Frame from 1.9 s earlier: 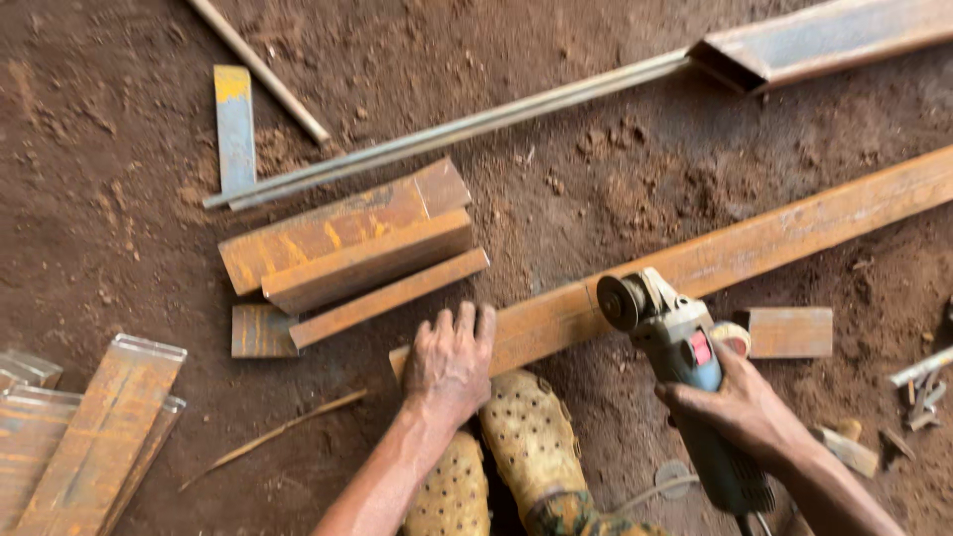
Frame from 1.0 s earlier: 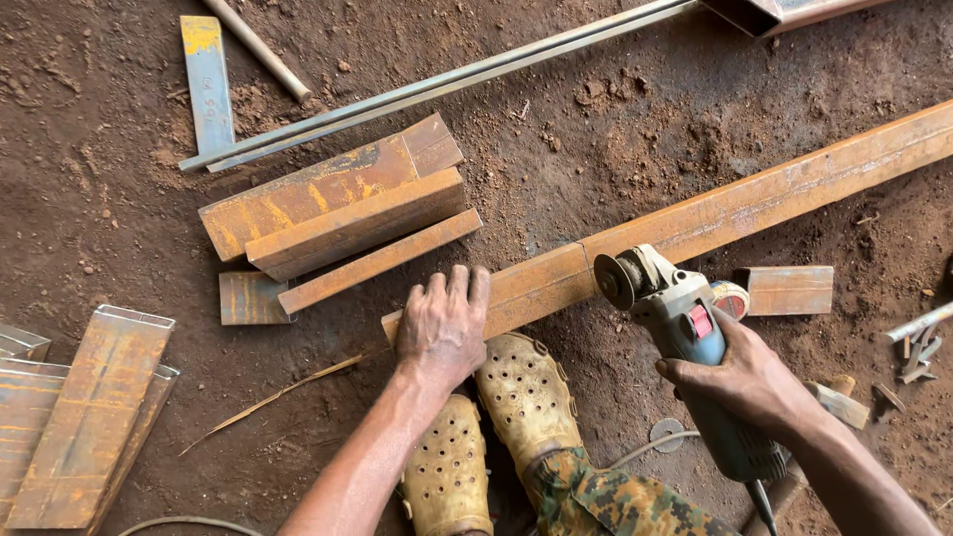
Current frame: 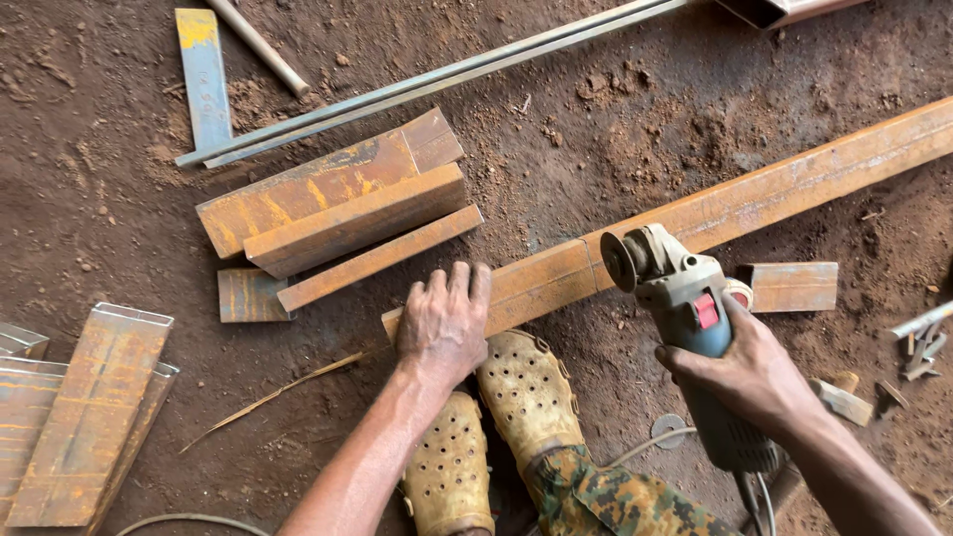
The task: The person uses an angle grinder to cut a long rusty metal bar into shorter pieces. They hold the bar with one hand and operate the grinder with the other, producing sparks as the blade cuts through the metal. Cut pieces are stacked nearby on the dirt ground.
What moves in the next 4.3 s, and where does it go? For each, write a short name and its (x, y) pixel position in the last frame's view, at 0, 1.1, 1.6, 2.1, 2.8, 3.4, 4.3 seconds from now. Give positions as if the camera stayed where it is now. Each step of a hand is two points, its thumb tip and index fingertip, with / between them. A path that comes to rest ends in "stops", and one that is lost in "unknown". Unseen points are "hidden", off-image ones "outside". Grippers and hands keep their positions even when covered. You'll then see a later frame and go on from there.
angle grinder: (703, 339) (699, 363) (691, 339) (686, 324) (688, 335) (690, 343) (687, 345)
right hand: (663, 353)/(696, 314) (665, 375)/(684, 340) (653, 350)/(678, 314) (653, 333)/(677, 300) (657, 349)/(678, 309) (656, 355)/(680, 321) (653, 355)/(678, 324)

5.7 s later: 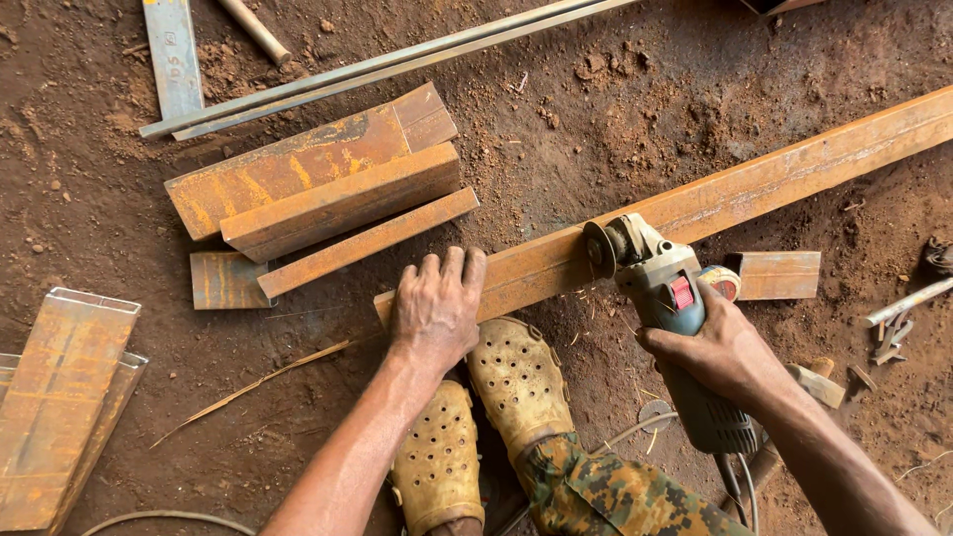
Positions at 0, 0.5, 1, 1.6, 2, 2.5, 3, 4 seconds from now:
angle grinder: (679, 328) (694, 316) (695, 361) (690, 355) (691, 356) (867, 356) (900, 384) (779, 325)
long rusty metal bar: (727, 198) (730, 199) (727, 199) (731, 198) (768, 186) (768, 186) (807, 154) (634, 229)
short rusty metal tube piece: hidden hidden hidden hidden (468, 285) (582, 294) (708, 219) (492, 287)
left hand: (452, 304)/(469, 250) (451, 307)/(472, 254) (458, 310)/(473, 256) (457, 299)/(475, 247) (433, 298)/(449, 254) (536, 316)/(553, 264) (671, 219)/(697, 164) (478, 286)/(501, 230)
right hand: (646, 336)/(673, 295) (663, 326)/(686, 295) (663, 370)/(686, 323) (660, 368)/(687, 335) (664, 372)/(689, 330) (841, 375)/(817, 341) (895, 392)/(859, 376) (775, 348)/(759, 319)

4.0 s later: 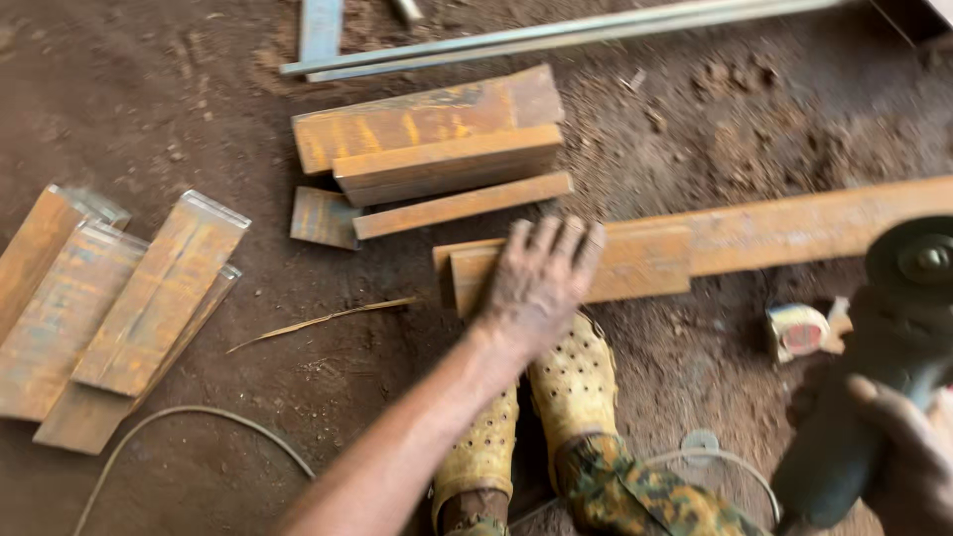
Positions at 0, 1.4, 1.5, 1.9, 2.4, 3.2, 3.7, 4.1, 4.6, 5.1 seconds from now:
angle grinder: (873, 375) (829, 348) (827, 346) (833, 342) (819, 359) (774, 387) (754, 386) (760, 378) (751, 380) (790, 371)
long rusty metal bar: (737, 238) (664, 247) (664, 246) (667, 245) (700, 237) (850, 215) (812, 228) (806, 228) (819, 223) (847, 195)
short rusty metal tube piece: (573, 270) (555, 270) (555, 268) (554, 268) (558, 268) (537, 272) (516, 268) (517, 267) (520, 267) (533, 275)
left hand: (558, 266)/(597, 215) (547, 257)/(546, 231) (546, 253)/(548, 227) (537, 265)/(548, 230) (543, 257)/(558, 224) (597, 306)/(593, 221) (602, 303)/(593, 226) (604, 298)/(600, 220) (598, 300)/(598, 218) (601, 300)/(596, 212)
right hand: (865, 397)/(849, 365) (802, 343)/(786, 337) (802, 343)/(784, 337) (811, 354)/(791, 349) (800, 382)/(800, 362) (738, 387)/(756, 355) (747, 405)/(749, 345) (749, 393)/(754, 338) (732, 391)/(763, 339) (756, 376)/(763, 343)

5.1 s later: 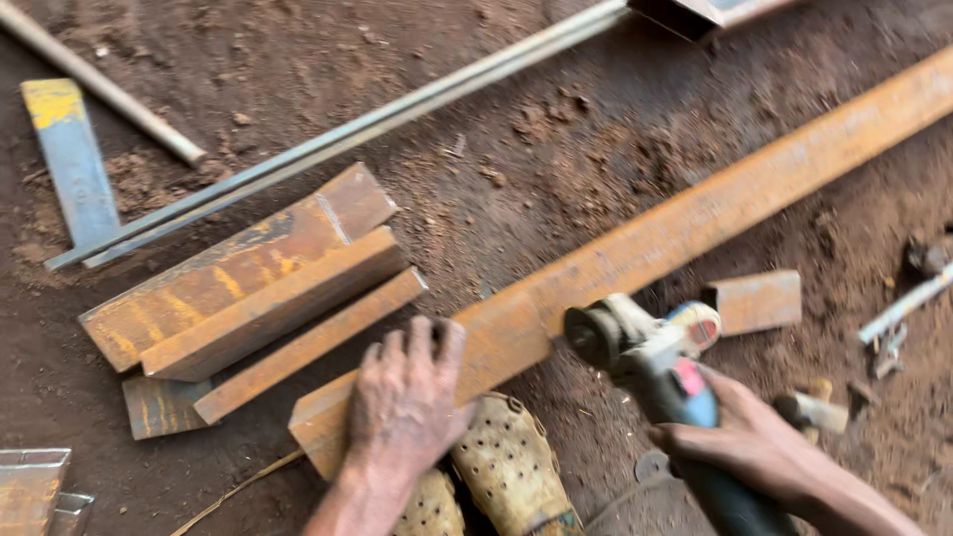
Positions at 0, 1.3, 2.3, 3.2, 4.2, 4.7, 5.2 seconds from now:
angle grinder: (688, 409) (670, 330) (702, 421) (667, 439) (654, 431) (648, 417) (646, 409)
long rusty metal bar: (670, 234) (593, 213) (691, 254) (635, 273) (619, 283) stops
short rusty metal tube piece: (421, 383) (419, 380) (432, 374) (227, 312) stops
left hand: (487, 403)/(446, 320) (428, 367)/(418, 327) (467, 418)/(439, 328) (401, 385)/(424, 325) (408, 382)/(419, 329) stops
right hand: (656, 435)/(660, 377) (642, 353)/(679, 301) (663, 437)/(679, 388) (636, 460)/(652, 406) (616, 449)/(643, 402) (611, 436)/(637, 396) (606, 428)/(631, 389)

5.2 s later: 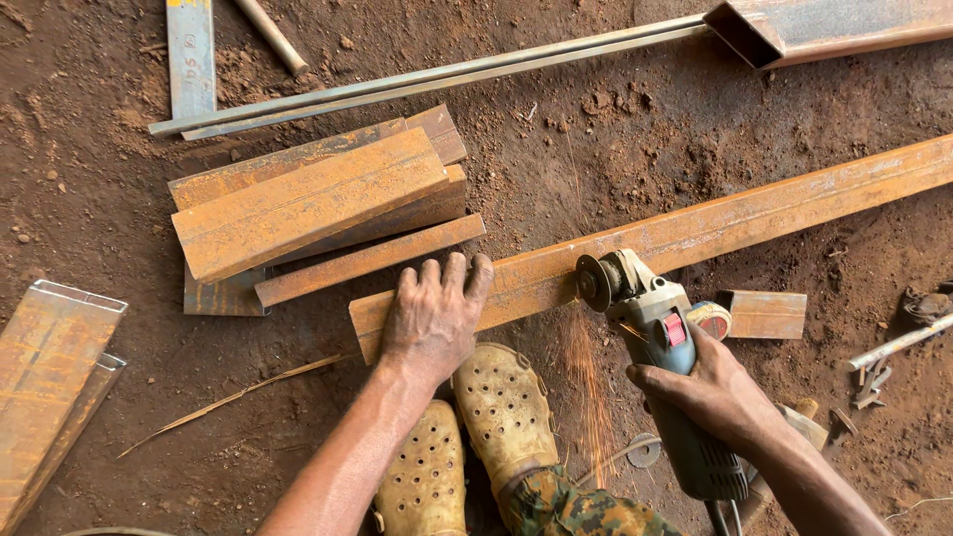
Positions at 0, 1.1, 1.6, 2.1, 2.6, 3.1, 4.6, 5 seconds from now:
angle grinder: (670, 363) (668, 348) (670, 370) (669, 374) (666, 353) (666, 344) (664, 348) (666, 386)
right hand: (634, 371)/(655, 349) (632, 356)/(657, 345) (639, 378)/(662, 356) (637, 383)/(662, 360) (633, 360)/(659, 342) (631, 353)/(660, 331) (635, 359)/(670, 340) (640, 394)/(668, 369)

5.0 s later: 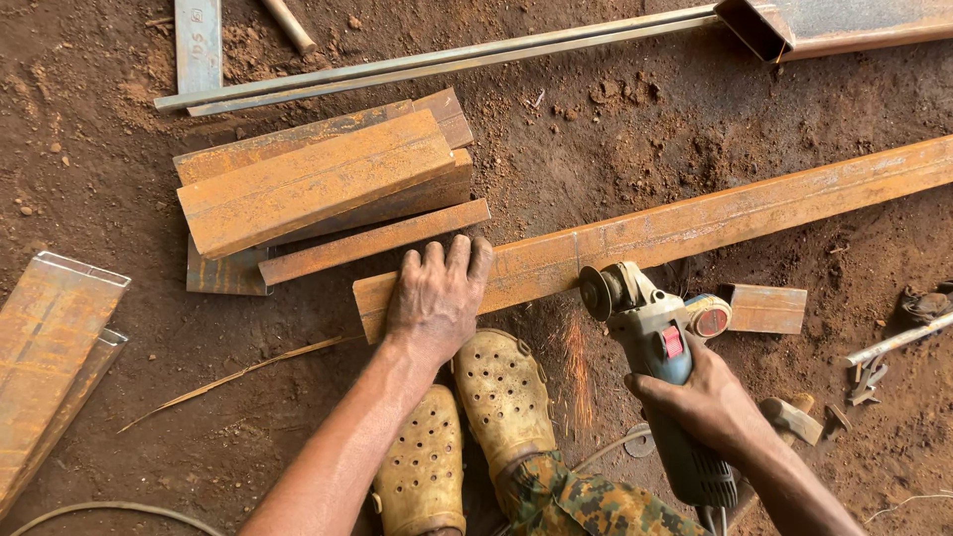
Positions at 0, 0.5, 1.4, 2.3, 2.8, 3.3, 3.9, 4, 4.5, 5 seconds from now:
angle grinder: (666, 374) (663, 366) (663, 359) (659, 343) (659, 336) (661, 326) (665, 351) (666, 365) (664, 379) (711, 403)
left hand: (456, 280)/(474, 238) (456, 281)/(473, 242) (455, 282)/(472, 243) (453, 278)/(473, 240) (454, 281)/(472, 240) (453, 278)/(472, 241) (452, 278)/(474, 241) (453, 278)/(474, 242) (451, 275)/(473, 239) (440, 299)/(471, 239)
right hand: (639, 381)/(667, 358) (639, 375)/(667, 353) (635, 367)/(663, 344) (630, 350)/(662, 324) (632, 347)/(667, 313) (631, 336)/(663, 308) (640, 361)/(665, 339) (643, 372)/(669, 347) (641, 386)/(685, 330) (678, 409)/(702, 388)

